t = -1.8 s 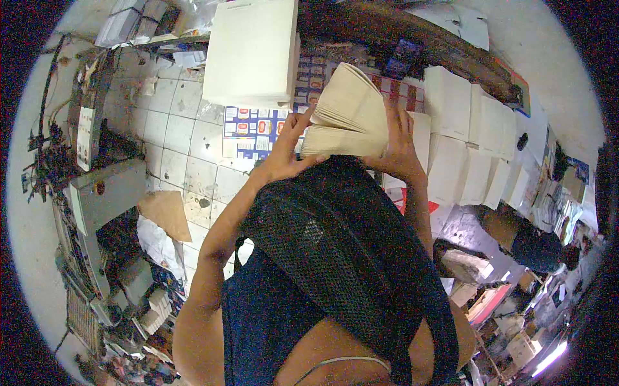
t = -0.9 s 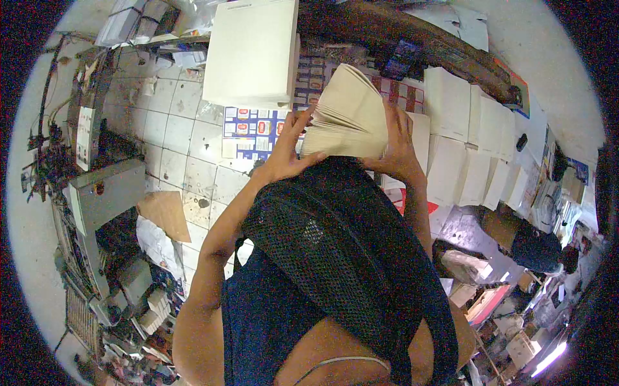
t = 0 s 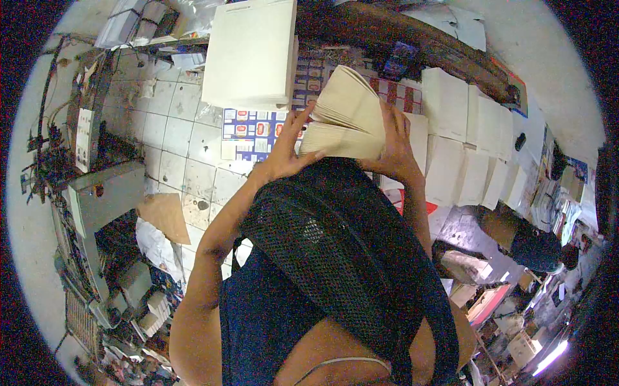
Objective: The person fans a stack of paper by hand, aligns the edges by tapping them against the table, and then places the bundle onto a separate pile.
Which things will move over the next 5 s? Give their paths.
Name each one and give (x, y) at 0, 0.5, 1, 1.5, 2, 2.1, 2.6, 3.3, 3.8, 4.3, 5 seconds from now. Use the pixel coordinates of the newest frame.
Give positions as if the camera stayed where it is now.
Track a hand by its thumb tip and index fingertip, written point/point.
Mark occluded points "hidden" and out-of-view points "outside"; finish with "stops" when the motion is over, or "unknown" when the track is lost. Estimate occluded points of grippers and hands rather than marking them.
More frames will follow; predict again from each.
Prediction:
left hand: (322, 155)/(312, 104) (322, 153)/(310, 103) (323, 153)/(313, 105) (315, 145)/(310, 103) (317, 147)/(309, 104) (317, 147)/(309, 104) (319, 145)/(311, 102) (316, 141)/(316, 98) (320, 139)/(312, 93) stops

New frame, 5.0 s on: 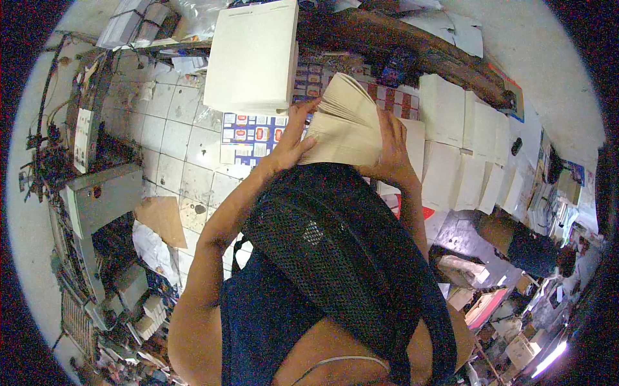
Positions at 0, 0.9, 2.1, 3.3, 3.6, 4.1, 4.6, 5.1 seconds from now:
bundle of cream paper sheets: (348, 99) (349, 98) (353, 97) (481, 231) (427, 275) (493, 255) (518, 198) (518, 196)
thick stack of cream paper: (342, 141) (343, 139) (354, 148) (354, 149) (359, 155) (351, 147) (355, 150) (348, 143)
left hand: (319, 142)/(315, 99) (322, 141)/(315, 104) (323, 165)/(345, 108) (326, 157)/(344, 117) (328, 162)/(347, 122) (318, 156)/(340, 121) (339, 163)/(350, 119) (321, 154)/(337, 114)
right hand: (356, 166)/(382, 108) (359, 165)/(382, 109) (349, 123)/(363, 91) (490, 259)/(493, 249) (434, 286)/(434, 284) (489, 270)/(487, 269) (510, 216)/(518, 208) (507, 213)/(513, 206)

